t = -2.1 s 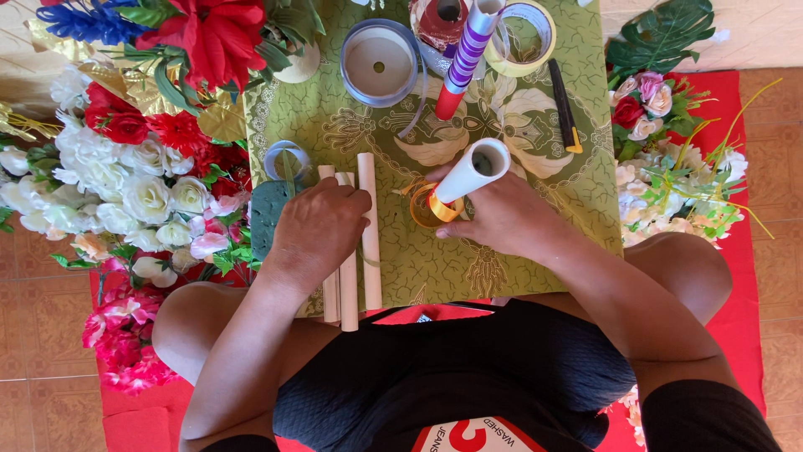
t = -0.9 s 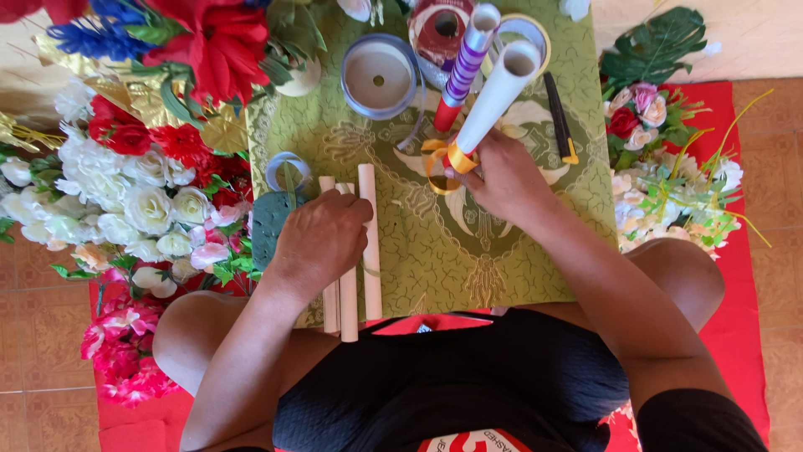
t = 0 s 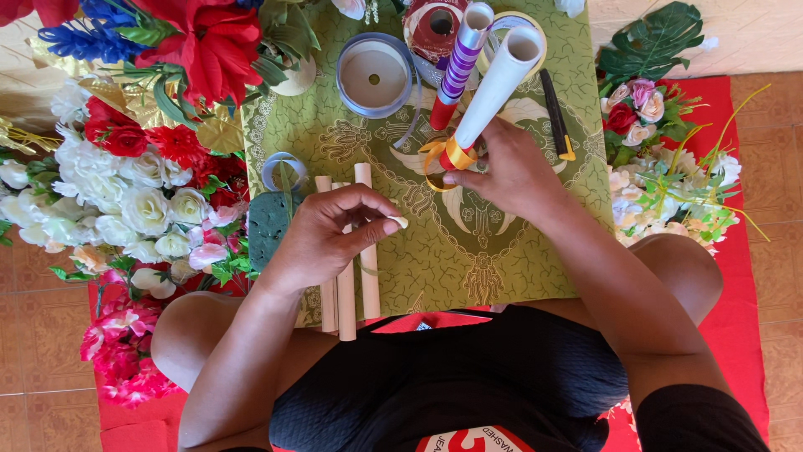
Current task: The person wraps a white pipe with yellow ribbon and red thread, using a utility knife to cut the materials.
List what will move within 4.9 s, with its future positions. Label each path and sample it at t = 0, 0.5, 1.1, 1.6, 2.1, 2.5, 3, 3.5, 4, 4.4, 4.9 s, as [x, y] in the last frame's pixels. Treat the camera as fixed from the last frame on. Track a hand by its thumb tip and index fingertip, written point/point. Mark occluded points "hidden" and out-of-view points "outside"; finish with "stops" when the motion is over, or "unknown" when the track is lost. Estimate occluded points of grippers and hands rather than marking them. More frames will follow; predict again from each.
black and yellow utility knife: [556, 116] [556, 116] [556, 116] [556, 116] [556, 116] [556, 116] [556, 116] [556, 112] [559, 120] [651, 77] [629, 150]
small piece of tape: [398, 222] [419, 219] [431, 241] [426, 230] [434, 223] [432, 227] [420, 213] [408, 200] [404, 199] [402, 197] [412, 199]
left hand: [395, 226]/[398, 216] [411, 226]/[412, 216] [417, 239]/[431, 241] [410, 233]/[422, 237] [433, 249]/[431, 230] [427, 233]/[432, 227] [411, 222]/[428, 224] [403, 210]/[404, 197] [401, 210]/[400, 194] [401, 213]/[397, 198] [408, 214]/[408, 201]
right hand: [453, 172]/[467, 135] [504, 235]/[504, 203] [440, 230]/[436, 230] [453, 222]/[433, 226] [452, 224]/[442, 214] [449, 228]/[442, 208] [519, 167]/[529, 157] [547, 144]/[574, 124] [564, 141]/[578, 125] [663, 108]/[650, 104] [658, 181]/[623, 171]

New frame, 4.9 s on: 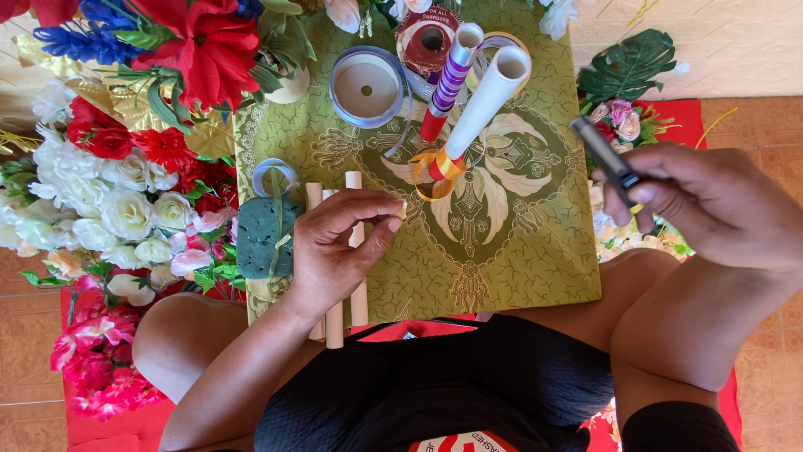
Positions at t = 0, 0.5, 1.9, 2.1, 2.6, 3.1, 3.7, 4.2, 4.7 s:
black and yellow utility knife: [609, 163] [495, 213] [462, 217] [461, 217] [456, 217] [451, 217] [457, 214] [521, 205] [500, 195]
small piece of tape: [404, 206] [405, 206] [401, 203] [402, 204] hidden hidden hidden [391, 181] [388, 181]
left hand: [400, 221]/[400, 207] [403, 221]/[402, 205] [390, 219]/[403, 210] [396, 217]/[402, 206] [393, 215]/[400, 202] [395, 212]/[399, 198] [397, 211]/[401, 199] [395, 218]/[387, 184] [368, 204]/[376, 180]
right hand: [635, 193]/[603, 184] [527, 228]/[524, 212] [485, 228]/[483, 206] [483, 230]/[482, 208] [478, 231]/[476, 209] [468, 229]/[470, 214] [478, 229]/[478, 210] [559, 199]/[545, 195] [524, 190]/[509, 187]

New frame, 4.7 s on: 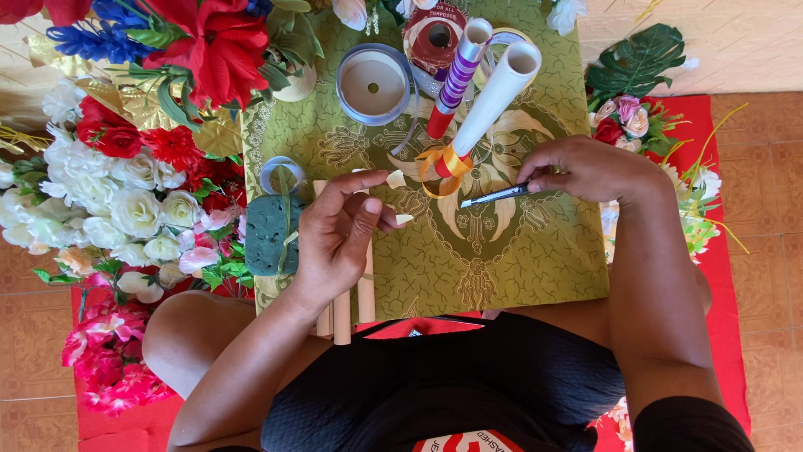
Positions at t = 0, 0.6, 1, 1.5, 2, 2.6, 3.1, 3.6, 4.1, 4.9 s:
black and yellow utility knife: [507, 193] [505, 194] [524, 184] stops
small piece of tape: [395, 180] [404, 183] [409, 189] [382, 161] hidden hidden hidden [357, 146] [426, 198] [423, 216]
small piece of tape: [404, 218] [413, 222] [417, 223] [406, 222] [368, 234] [367, 228] hidden hidden hidden hidden
left hand: [376, 203]/[384, 178] [380, 204]/[387, 180] [379, 208]/[391, 181] [367, 188]/[368, 156] [358, 215]/[353, 145] [362, 217]/[340, 134] [364, 216]/[340, 132] [371, 187]/[354, 140] [402, 212]/[416, 181] [421, 218]/[417, 205]
right hand: [531, 188]/[516, 185] [522, 207]/[514, 197] [430, 239]/[420, 212] [415, 222]/[413, 218] [372, 234]/[375, 229] [372, 235]/[377, 231] [374, 234]/[381, 232] [412, 220]/[412, 215] [437, 207]/[430, 186] [435, 212]/[424, 207]

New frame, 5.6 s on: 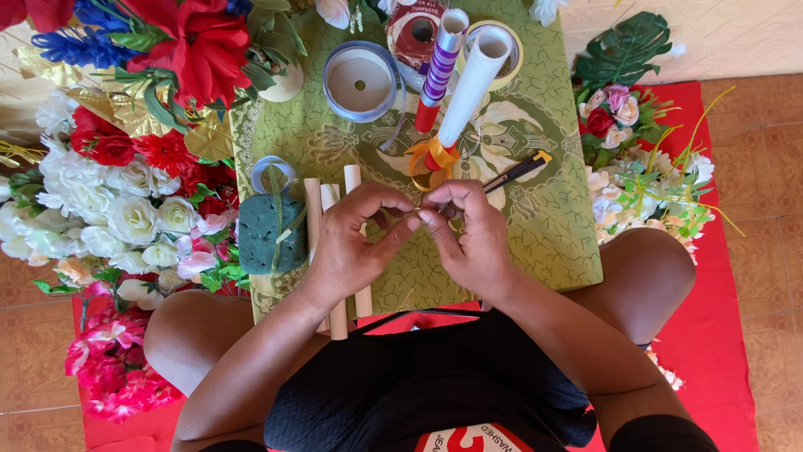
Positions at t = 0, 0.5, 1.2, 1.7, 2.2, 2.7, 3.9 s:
black and yellow utility knife: [511, 175] [511, 175] [511, 175] [511, 175] [504, 179] [517, 177] [458, 200]
small piece of tape: [418, 208] [416, 214] [426, 223] [428, 226] [420, 215] [412, 207] [402, 201]
left hand: [416, 215]/[415, 207] [410, 215]/[407, 214] [419, 228]/[408, 216] [419, 225]/[425, 223] [415, 222]/[420, 215] [407, 211]/[411, 201] [389, 199]/[400, 191]
right hand: [428, 208]/[435, 193] [426, 216]/[434, 193] [435, 218]/[447, 193] [433, 219]/[446, 196] [526, 170]/[515, 162] [533, 175]/[528, 168] [488, 201]/[482, 202]

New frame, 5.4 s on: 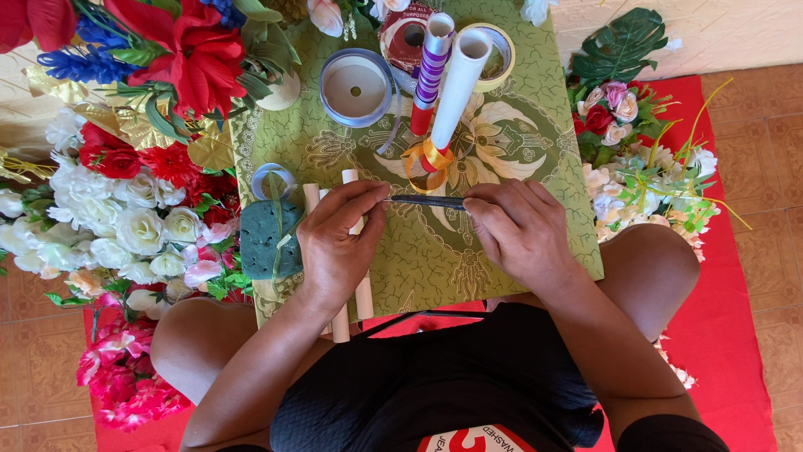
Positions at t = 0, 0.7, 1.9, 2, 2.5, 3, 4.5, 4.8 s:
black and yellow utility knife: [440, 202] [438, 203] [437, 203] [437, 202] [443, 199] [544, 178] [522, 191] [522, 191]
small piece of tape: [388, 197] [385, 198] hidden hidden [387, 190] [384, 174] [384, 177] [376, 171]
left hand: [380, 198]/[388, 190] [376, 195]/[387, 188] [379, 197]/[388, 188] [380, 197]/[389, 189] [381, 195]/[386, 186] [391, 208]/[372, 175] [347, 203]/[354, 170] [343, 199]/[347, 167]
right hand: [474, 203]/[464, 208] [475, 206]/[461, 211] [472, 206]/[460, 211] [471, 207]/[460, 212] [478, 201]/[464, 208] [563, 178]/[560, 172] [397, 216]/[396, 202] [393, 206]/[392, 201]

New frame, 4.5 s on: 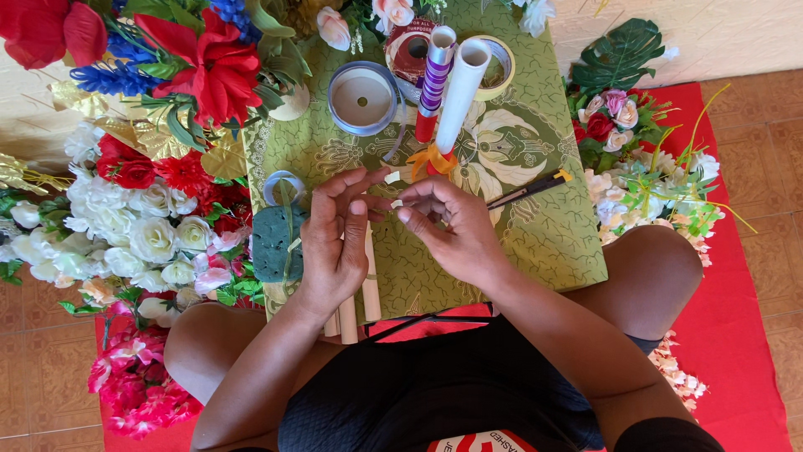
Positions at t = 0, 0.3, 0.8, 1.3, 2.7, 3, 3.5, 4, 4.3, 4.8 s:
small piece of tape: [391, 177] [384, 172] [346, 156] [346, 156] [387, 175] [387, 188] [388, 200] [384, 199] [369, 201] [365, 201]
small piece of tape: [397, 203] [390, 203] [366, 222] hidden hidden hidden hidden hidden hidden hidden
left hand: [356, 202]/[363, 171] [352, 198]/[356, 168] [317, 180]/[319, 156] [317, 181]/[320, 155] [359, 197]/[366, 170] [372, 197]/[360, 169] [382, 199]/[371, 180] [373, 196]/[360, 182] [341, 187]/[345, 169] [348, 204]/[354, 194]
right hand: [404, 216]/[402, 203] [399, 206]/[398, 201] [373, 220]/[376, 216] [369, 218]/[376, 216] [396, 184]/[396, 172] [398, 185]/[396, 183] [392, 206]/[392, 203] [396, 203]/[389, 201] [380, 201]/[377, 199] [368, 202]/[368, 198]

